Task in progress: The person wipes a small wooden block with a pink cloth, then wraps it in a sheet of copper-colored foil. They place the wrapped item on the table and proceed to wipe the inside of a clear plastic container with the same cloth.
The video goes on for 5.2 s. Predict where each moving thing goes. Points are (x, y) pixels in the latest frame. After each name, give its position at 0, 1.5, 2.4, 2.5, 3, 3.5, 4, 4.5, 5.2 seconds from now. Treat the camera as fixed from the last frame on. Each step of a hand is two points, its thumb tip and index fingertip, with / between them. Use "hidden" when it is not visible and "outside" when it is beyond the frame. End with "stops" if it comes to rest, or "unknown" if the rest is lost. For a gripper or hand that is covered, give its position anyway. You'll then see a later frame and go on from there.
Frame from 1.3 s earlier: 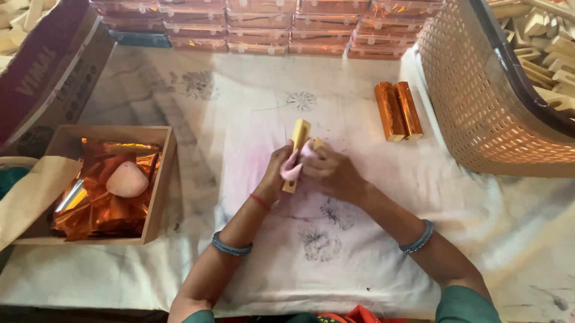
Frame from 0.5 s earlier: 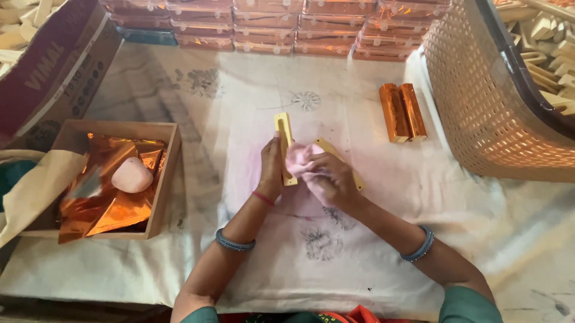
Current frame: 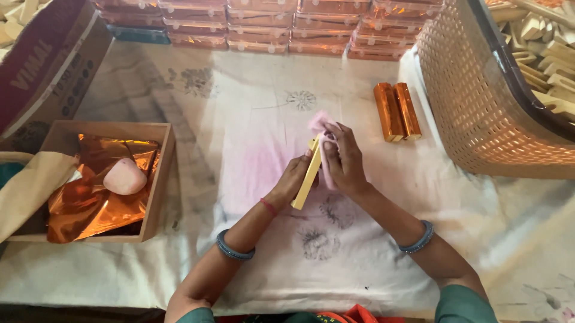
slotted wooden block: (308, 175) (261, 149) stops
slotted wooden block: hidden (322, 147) (324, 141) (314, 149) (307, 144) (310, 149) (318, 145) (344, 142) (325, 147)
pink cloth: (324, 142) (313, 141) (312, 138) (332, 127) (336, 134) (338, 148) (319, 170) (333, 133) (335, 151)
left hand: (308, 151)/(319, 171) (310, 165)/(301, 140) (307, 164)/(306, 167) (311, 159)/(309, 153) (305, 154)/(301, 137) (306, 163)/(305, 142) (308, 167)/(309, 142) (312, 153)/(307, 147) (300, 153)/(306, 146)
right hand: (328, 142)/(326, 124) (319, 173)/(304, 159) (322, 167)/(307, 148) (331, 152)/(322, 134) (340, 149)/(330, 132) (339, 152)/(324, 142) (325, 169)/(310, 155) (339, 155)/(329, 131) (349, 143)/(338, 120)

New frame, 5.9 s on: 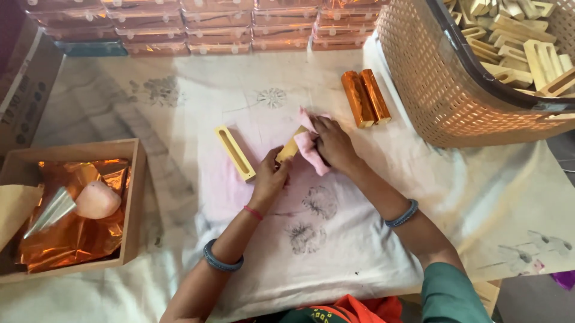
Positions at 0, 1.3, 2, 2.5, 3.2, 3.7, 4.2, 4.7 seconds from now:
slotted wooden block: (291, 146) (290, 142) (285, 150) (287, 136) (282, 136) (271, 131) (279, 129) (305, 135)
pink cloth: (311, 145) (306, 146) (297, 143) (298, 146) (298, 140) (295, 152) (289, 137) (329, 116)
left hand: (292, 160)/(283, 146) (273, 146)/(281, 153) (272, 146)/(281, 142) (275, 145)/(283, 155) (272, 146)/(286, 168) (272, 145)/(286, 163) (275, 147)/(288, 165) (289, 163)/(279, 146)
right hand: (317, 138)/(310, 115) (312, 142)/(302, 138) (302, 153)/(288, 145) (308, 147)/(300, 138) (317, 141)/(304, 120) (307, 147)/(298, 144) (300, 155)/(292, 132) (357, 114)/(357, 102)

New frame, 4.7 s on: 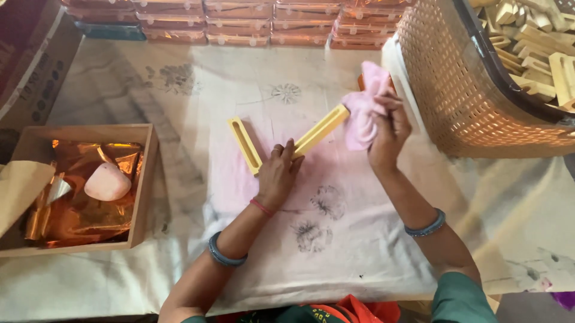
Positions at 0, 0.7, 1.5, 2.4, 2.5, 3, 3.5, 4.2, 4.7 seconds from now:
slotted wooden block: (245, 144) (245, 144) (245, 144) (347, 133) (345, 133) (341, 134) (290, 152) (282, 158) (289, 150)
slotted wooden block: (319, 132) (313, 154) (324, 151) (270, 143) (269, 143) (291, 162) (283, 162) (277, 165) (284, 158)
pink cloth: (367, 108) (321, 134) (355, 128) (366, 189) stops
left hand: (301, 158)/(292, 141) (301, 165)/(293, 155) (302, 165)/(295, 155) (261, 150)/(257, 127) (257, 154)/(250, 142) (270, 163)/(262, 134) (267, 163)/(261, 137) (266, 163)/(263, 146) (266, 163)/(261, 134)
right hand: (375, 114)/(376, 102) (330, 147)/(321, 133) (356, 142)/(356, 125) (351, 155)/(356, 137) (353, 152)/(360, 129) (350, 153)/(355, 136) (301, 164)/(305, 141) (295, 171)/(290, 146) (301, 165)/(296, 141)

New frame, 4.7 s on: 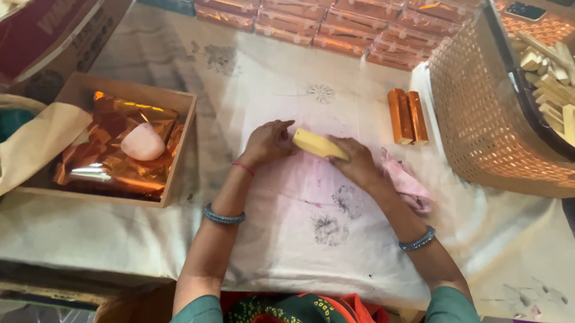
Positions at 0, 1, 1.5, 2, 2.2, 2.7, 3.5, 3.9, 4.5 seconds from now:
slotted wooden block: (321, 144) (354, 119) stops
slotted wooden block: (318, 150) (349, 124) stops
pink cloth: (406, 183) (406, 183) (406, 183) (406, 183) (406, 183) (449, 190) (465, 188) stops
copper-colored foil sheet: hidden hidden hidden hidden hidden hidden (137, 152) (118, 147) (111, 131)
left hand: (293, 153)/(294, 125) (295, 151)/(295, 128) (295, 151)/(294, 129) (295, 151)/(294, 128) (294, 150)/(293, 128) (319, 187)/(323, 159) (118, 126)/(115, 120) (132, 164)/(114, 112) (101, 131)/(102, 131)
right hand: (327, 161)/(326, 137) (368, 137)/(378, 116) (358, 135)/(364, 113) (354, 138)/(365, 114) (377, 156)/(387, 139) (431, 198)/(433, 180) (314, 176)/(308, 158) stops

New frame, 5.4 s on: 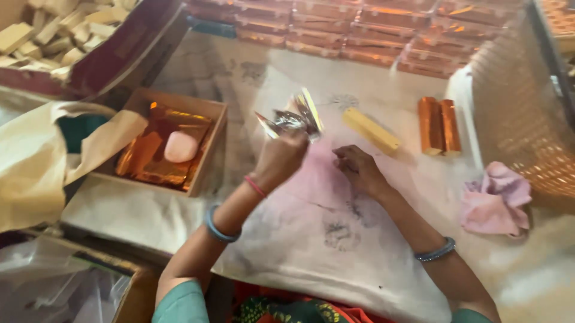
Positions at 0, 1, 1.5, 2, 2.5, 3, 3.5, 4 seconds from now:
slotted wooden block: (371, 130) (371, 130) (371, 130) (371, 130) (371, 130) (366, 126) (376, 130) (333, 149)
slotted wooden block: (369, 135) (369, 135) (369, 135) (369, 135) (369, 135) (364, 132) (375, 136) (331, 160)
copper-colored foil sheet: (290, 119) (328, 155) (329, 158) (330, 161) (330, 162) (331, 165) (331, 168) (325, 172)
left hand: (303, 142)/(302, 136) (321, 183)/(321, 180) (326, 142)/(326, 139) (328, 160)/(337, 159) (341, 180)/(336, 157) (340, 198)/(346, 167) (341, 204)/(345, 169) (333, 212)/(337, 179)
right hand: (337, 164)/(334, 154) (336, 179)/(338, 160) (337, 182)/(335, 163) (333, 204)/(330, 181) (341, 216)/(337, 199) (371, 141)/(377, 118) (378, 149)/(386, 120) (343, 163)/(339, 141)

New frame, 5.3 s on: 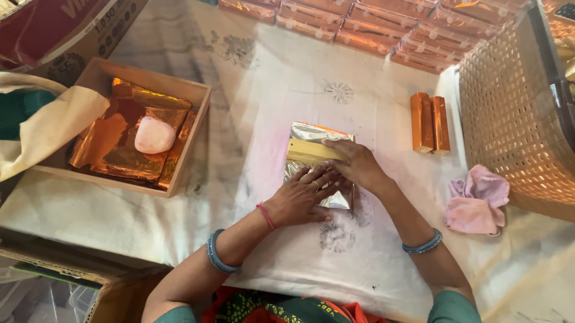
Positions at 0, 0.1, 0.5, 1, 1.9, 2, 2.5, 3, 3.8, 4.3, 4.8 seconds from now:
copper-colored foil sheet: (321, 168) (321, 168) (323, 168) (322, 168) (320, 176) (319, 177) (317, 160) (316, 156) (328, 165) (332, 156) (330, 154)
left hand: (330, 220)/(339, 180) (330, 220)/(339, 180) (330, 219)/(337, 181) (331, 219)/(338, 181) (336, 228)/(349, 195) (332, 225)/(344, 204) (305, 140)/(327, 124) (294, 144)/(298, 143) (300, 168)/(308, 151) (304, 178)/(310, 155) (303, 179)/(310, 153)
right hand: (329, 163)/(325, 141) (329, 163)/(324, 140) (343, 140)/(341, 124) (329, 141)/(333, 130) (328, 153)/(323, 145) (327, 159)/(321, 146) (329, 166)/(323, 148) (327, 164)/(325, 146) (352, 180)/(345, 168) (377, 142)/(376, 136) (344, 139)/(343, 138)

